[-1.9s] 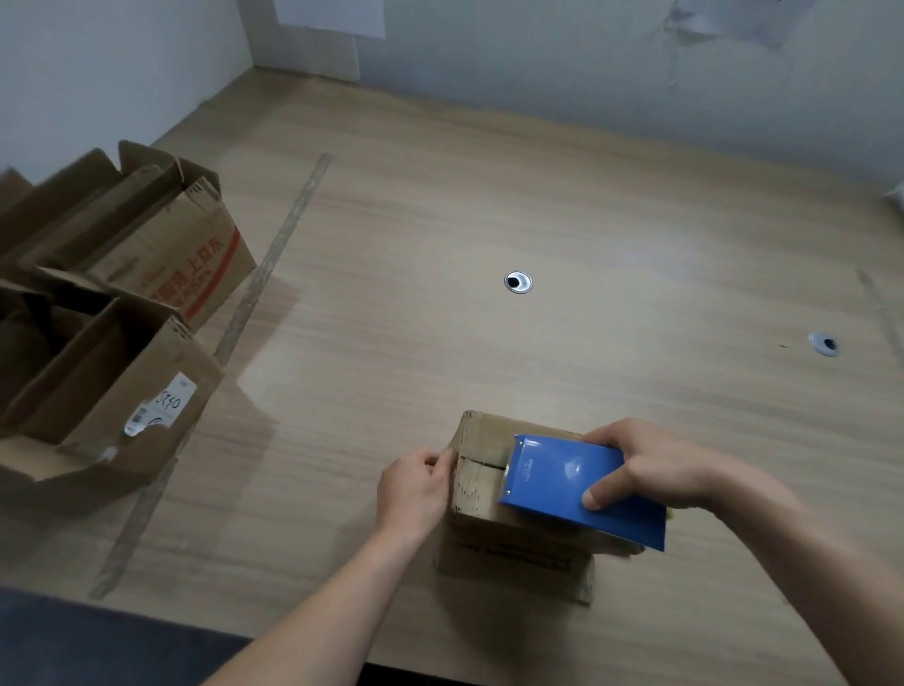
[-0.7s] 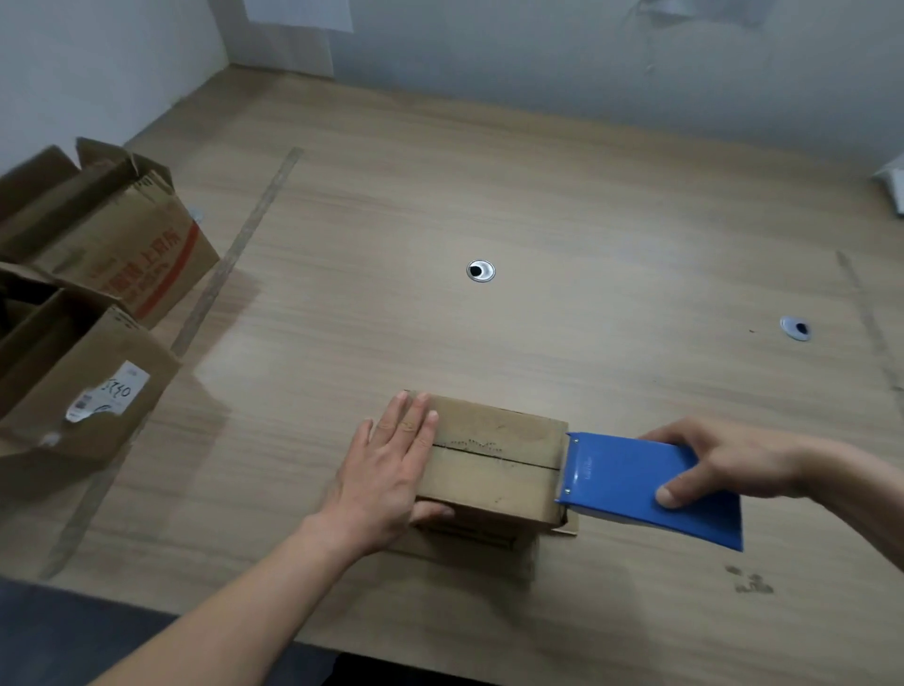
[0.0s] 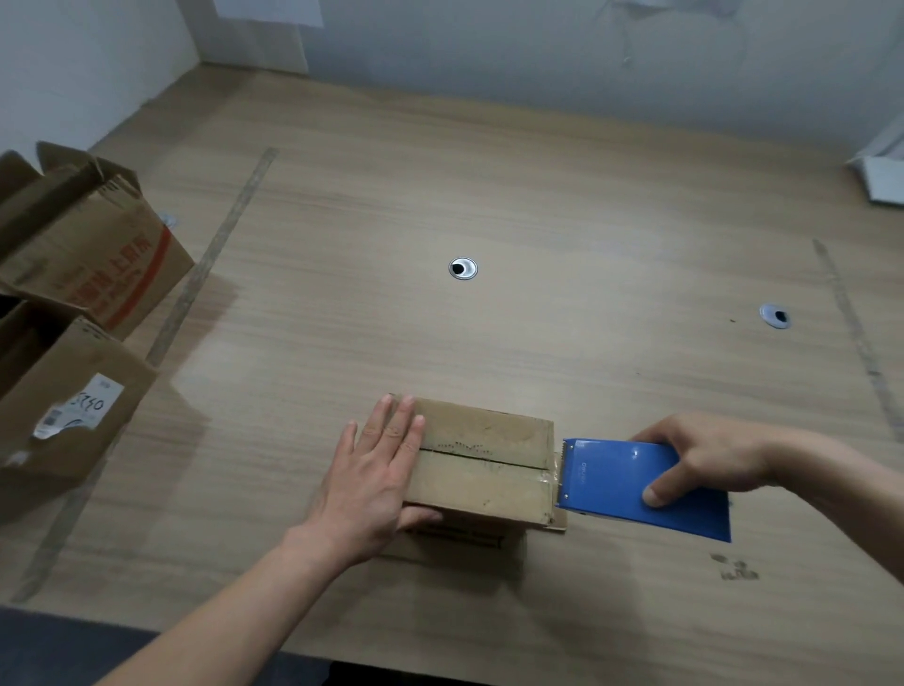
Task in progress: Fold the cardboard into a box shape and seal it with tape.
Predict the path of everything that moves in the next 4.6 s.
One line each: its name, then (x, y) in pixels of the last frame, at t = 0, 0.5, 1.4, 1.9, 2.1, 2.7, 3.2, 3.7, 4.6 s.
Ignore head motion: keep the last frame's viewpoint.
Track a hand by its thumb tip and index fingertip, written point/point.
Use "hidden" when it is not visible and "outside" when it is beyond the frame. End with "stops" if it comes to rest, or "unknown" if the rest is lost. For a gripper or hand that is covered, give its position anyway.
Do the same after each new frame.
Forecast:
blue tape dispenser: (644, 487) (662, 489) (589, 506) (683, 446) (669, 458) (657, 458) (629, 434) (542, 425) (522, 414)
left hand: (441, 510)/(412, 420) (439, 511)/(410, 421) (443, 518)/(417, 423) (488, 539)/(462, 435) (470, 518)/(489, 434) (510, 521)/(500, 425) (467, 404)/(481, 403) (483, 420)/(500, 412) (458, 401)/(480, 405)
right hand: (653, 508)/(631, 486) (674, 510)/(636, 479) (558, 512)/(575, 486) (657, 450)/(682, 436) (649, 461)/(670, 450) (629, 459)/(653, 446) (626, 445)/(600, 413) (542, 436)/(516, 398) (526, 421)/(501, 395)

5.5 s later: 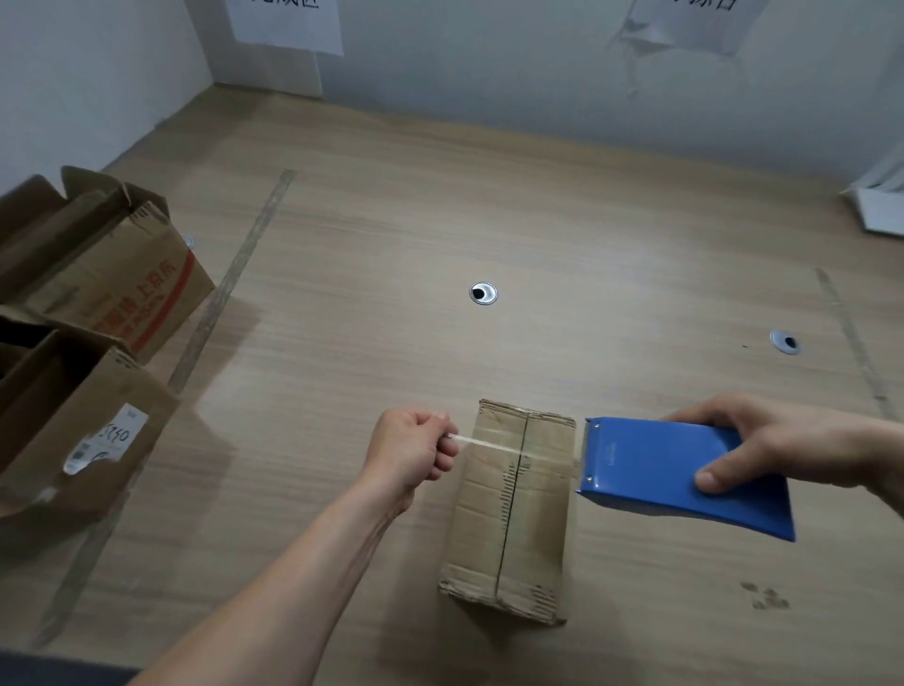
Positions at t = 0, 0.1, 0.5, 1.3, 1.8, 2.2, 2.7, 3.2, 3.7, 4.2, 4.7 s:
small cardboard box: (510, 509) (510, 509) (510, 509) (510, 509) (510, 509) (514, 515) (513, 519) (525, 524) stops
blue tape dispenser: (685, 472) (690, 477) (674, 476) (670, 482) (667, 485) (664, 485) (661, 497) (696, 519) (638, 499) (604, 520) (668, 519)
left hand: (445, 414)/(458, 433) (449, 413)/(463, 431) (449, 417)/(463, 437) (459, 426)/(472, 446) (476, 430)/(474, 464) (473, 453)/(437, 434) (565, 561)/(554, 451) (566, 565)/(562, 456) (566, 564)/(562, 456) (567, 567)/(563, 456) (578, 553)/(560, 453)
right hand: (698, 489)/(643, 447) (704, 492)/(651, 452) (679, 492)/(633, 447) (677, 496)/(637, 465) (675, 499)/(638, 469) (667, 500)/(634, 471) (671, 516)/(631, 482) (697, 539)/(671, 509) (612, 499)/(626, 486) (568, 506)/(589, 498) (640, 516)/(659, 505)

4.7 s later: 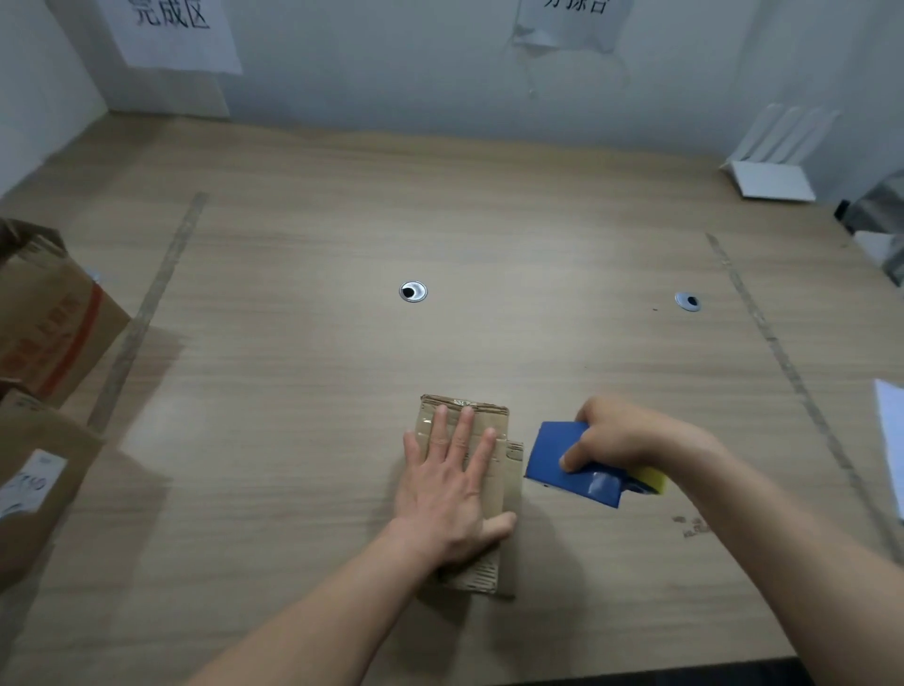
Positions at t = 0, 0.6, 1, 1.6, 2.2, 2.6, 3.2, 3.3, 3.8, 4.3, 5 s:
small cardboard box: (465, 494) (448, 480) (448, 480) (448, 480) (448, 480) (448, 480) (448, 480) (448, 480) (448, 480) (454, 484) (459, 485)
blue tape dispenser: (586, 464) (647, 485) (572, 500) (511, 474) (490, 474) (577, 515) (585, 520) (583, 518) (573, 522) (570, 521) (629, 534)
left hand: (515, 511)/(490, 424) (477, 423)/(536, 462) (496, 467)/(520, 471) (466, 457)/(487, 458) (454, 469)/(460, 471) (386, 470)/(391, 487) (372, 479)/(380, 499) (372, 482)/(380, 500) (398, 481)/(395, 523) (483, 593)/(461, 476) (466, 556)/(485, 482)
right hand: (562, 466)/(579, 454) (641, 475)/(593, 434) (583, 490)/(532, 444) (533, 476)/(495, 436) (516, 479)/(479, 438) (613, 526)/(554, 470) (605, 534)/(557, 493) (600, 532)/(555, 493) (589, 538)/(548, 503) (579, 535)/(540, 501) (639, 551)/(600, 518)

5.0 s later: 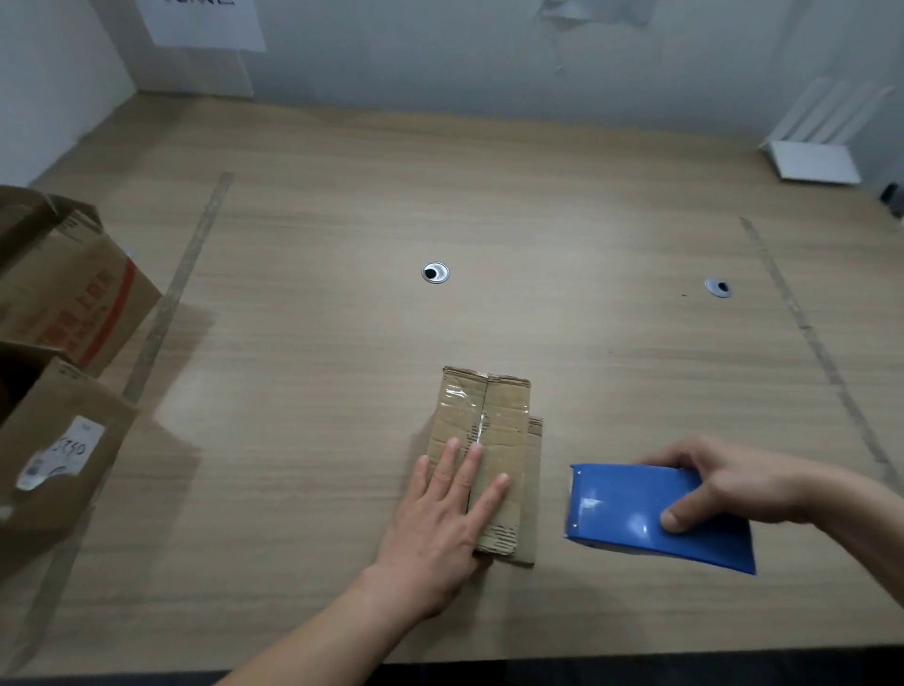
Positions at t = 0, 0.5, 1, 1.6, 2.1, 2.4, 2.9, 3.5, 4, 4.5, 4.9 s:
small cardboard box: (482, 463) (478, 462) (479, 461) (480, 461) (483, 460) (483, 458) (485, 459) (485, 455) (475, 457) (476, 456) (469, 438)
blue tape dispenser: (658, 513) (579, 506) (551, 540) (656, 473) (674, 468) (679, 478) stops
left hand: (488, 532)/(508, 460) (490, 536)/(507, 460) (480, 573)/(492, 482) (489, 551)/(493, 475) (479, 572)/(490, 473) (486, 566)/(492, 470) (517, 557)/(497, 470) (510, 502)/(468, 422) (503, 523)/(468, 479) (502, 538)/(497, 488) (412, 351)/(444, 392)
right hand: (667, 532)/(625, 499) (548, 510)/(561, 489) (522, 518)/(523, 503) (643, 464)/(648, 464) (661, 454)/(673, 464) (672, 475)/(687, 483) (685, 453)/(709, 467) (467, 411)/(524, 351) (468, 396)/(478, 378) (482, 375)/(475, 372) (527, 341)/(484, 381)

